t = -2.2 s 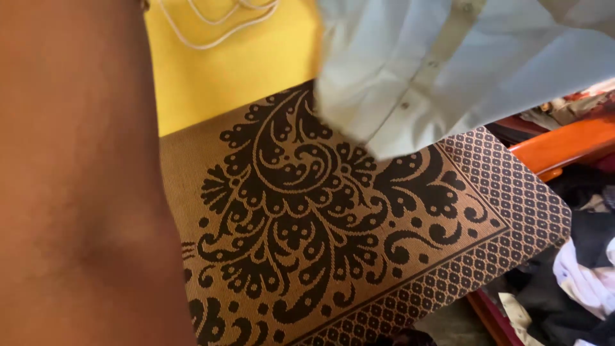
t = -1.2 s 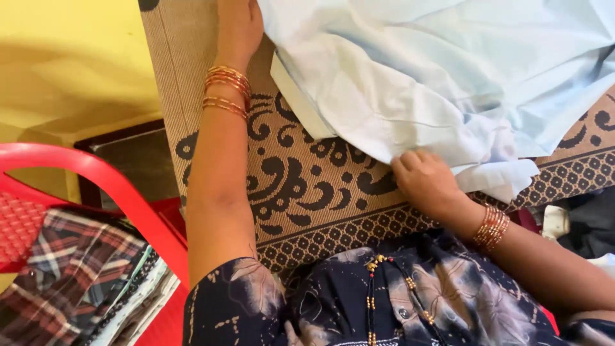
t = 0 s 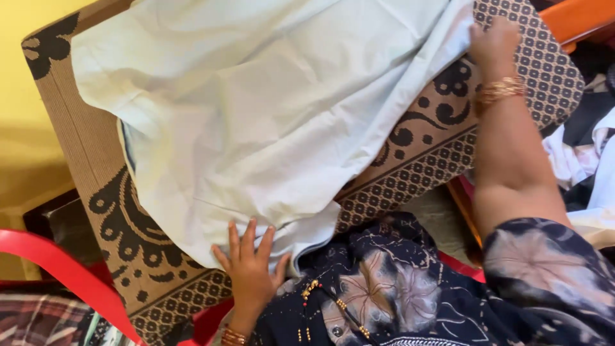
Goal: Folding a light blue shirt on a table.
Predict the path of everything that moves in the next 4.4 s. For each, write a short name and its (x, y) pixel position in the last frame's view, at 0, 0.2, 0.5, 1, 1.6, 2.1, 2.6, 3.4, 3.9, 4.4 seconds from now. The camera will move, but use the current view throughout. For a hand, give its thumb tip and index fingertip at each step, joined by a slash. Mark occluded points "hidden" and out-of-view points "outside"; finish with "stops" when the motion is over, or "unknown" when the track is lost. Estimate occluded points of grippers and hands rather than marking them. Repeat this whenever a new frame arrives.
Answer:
light blue shirt: (269, 111) (273, 104) (297, 111) (299, 112) (293, 114) (311, 111) (314, 102) (300, 107) (277, 115) (288, 112)
left hand: (287, 256)/(272, 232) (267, 254)/(267, 247) (195, 287)/(197, 282) (230, 291)/(229, 292) (178, 213)/(160, 207) (152, 219)/(137, 211) (109, 153)/(97, 147) (92, 35)/(77, 35) (153, 147)/(116, 135) (118, 125)/(115, 137)
right hand: (479, 29)/(493, 28) (470, 27)/(478, 24) (540, 59)/(546, 50) (534, 100)/(550, 85) (536, 66)/(556, 46) (541, 95)/(547, 83) (467, 31)/(464, 22) unknown

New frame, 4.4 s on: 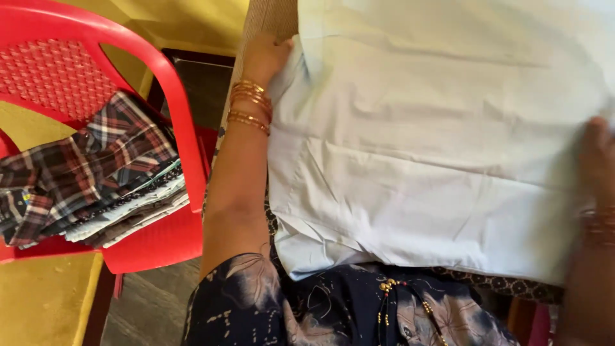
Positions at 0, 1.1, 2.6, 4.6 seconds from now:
light blue shirt: (437, 120) (460, 131) (495, 91) (466, 123)
left hand: (284, 36)/(274, 45) (271, 126)/(260, 126) (410, 56)/(402, 20) (419, 15)/outside
right hand: (560, 113)/(596, 83) (353, 186)/(359, 147) (425, 80)/(431, 41) outside

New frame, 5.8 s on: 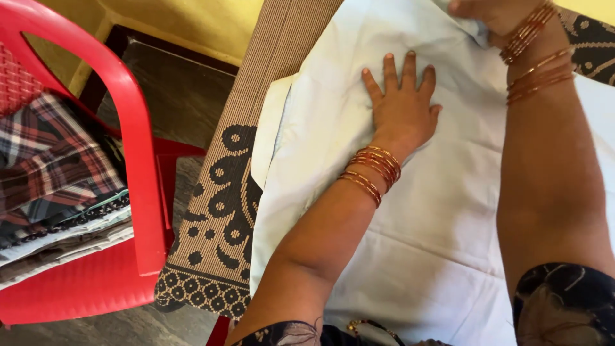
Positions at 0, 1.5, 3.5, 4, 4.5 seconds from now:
light blue shirt: (452, 183) (450, 191) (465, 199) stops
left hand: (435, 109)/(427, 67) (431, 99)/(415, 58) (430, 113)/(439, 71) (427, 107)/(431, 59) (425, 93)/(426, 48)
right hand: (461, 15)/(478, 21) (493, 50)/(504, 23) outside outside (479, 174)/(505, 136)

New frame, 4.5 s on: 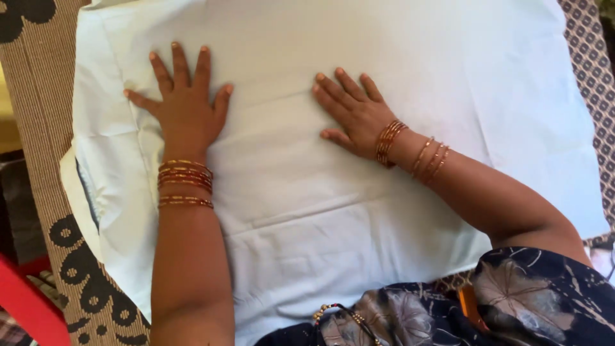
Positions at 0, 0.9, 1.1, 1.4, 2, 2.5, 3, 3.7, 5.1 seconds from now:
light blue shirt: (332, 139) (332, 139) (332, 139) (332, 139) (332, 139) (332, 139) (332, 139) (332, 139) (302, 152)
left hand: (231, 86)/(206, 48) (210, 228)/(179, 198) (202, 247)/(166, 221) (299, 236)/(291, 202) (259, 239)/(238, 212) (204, 210)/(167, 183) (221, 159)/(212, 131) (274, 171)/(252, 135) (214, 332)/(170, 328)
right hand: (337, 119)/(332, 77) (406, 162)/(413, 134) (520, 143)/(541, 132) (329, 229)/(326, 197) (420, 184)/(423, 153) (379, 158)/(391, 119) (234, 170)/(223, 134) (311, 163)/(308, 127) (556, 139)/(595, 119)

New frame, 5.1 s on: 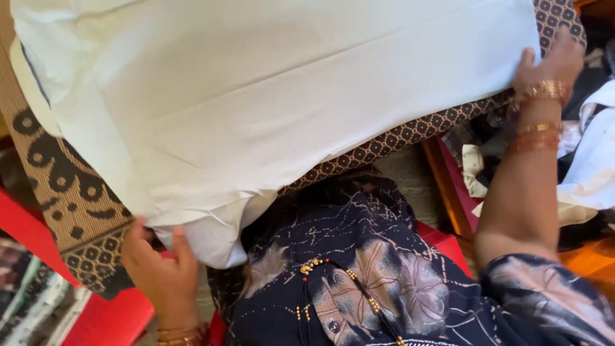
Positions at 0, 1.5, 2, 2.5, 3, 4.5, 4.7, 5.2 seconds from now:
light blue shirt: (274, 77) (311, 15) (304, 8) (296, 18) (291, 67) stops
left hand: (183, 227)/(140, 219) (121, 58)/(90, 34) (138, 126)/(144, 97) (127, 135)/(127, 125) (175, 202)/(164, 175) (205, 139)/(184, 109) (245, 132)/(214, 101) (305, 141)/(293, 109)
right hand: (530, 53)/(568, 27) outside (488, 20)/(471, 18) (488, 33)/(475, 31) (450, 76)/(453, 47) (435, 38)/(454, 7) (354, 99)/(359, 55) (260, 208)/(216, 197)

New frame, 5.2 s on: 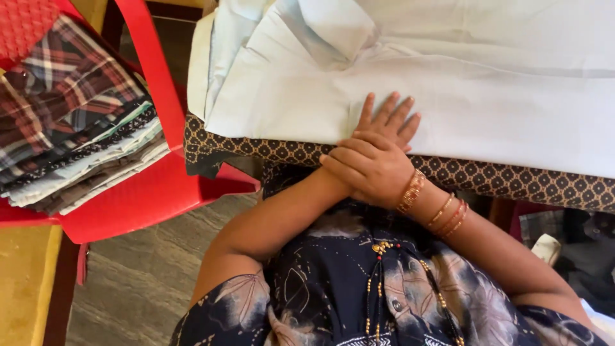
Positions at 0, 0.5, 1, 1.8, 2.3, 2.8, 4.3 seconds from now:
light blue shirt: (423, 62) (423, 62) (423, 62) (406, 59) (413, 60) (408, 56) (439, 68)
left hand: (406, 147)/(413, 112) (335, 120)/(333, 82) (343, 116)/(332, 83) (296, 77)/(313, 69) (336, 50)/(300, 15) (281, 86)/(279, 84) (352, 90)/(344, 49)
right hand: (346, 189)/(319, 161) (470, 121)/(481, 84) (430, 39)/(430, 24) (378, 55)/(381, 51) (406, 76)/(404, 58) (392, 69)/(391, 60) (449, 101)/(462, 61)

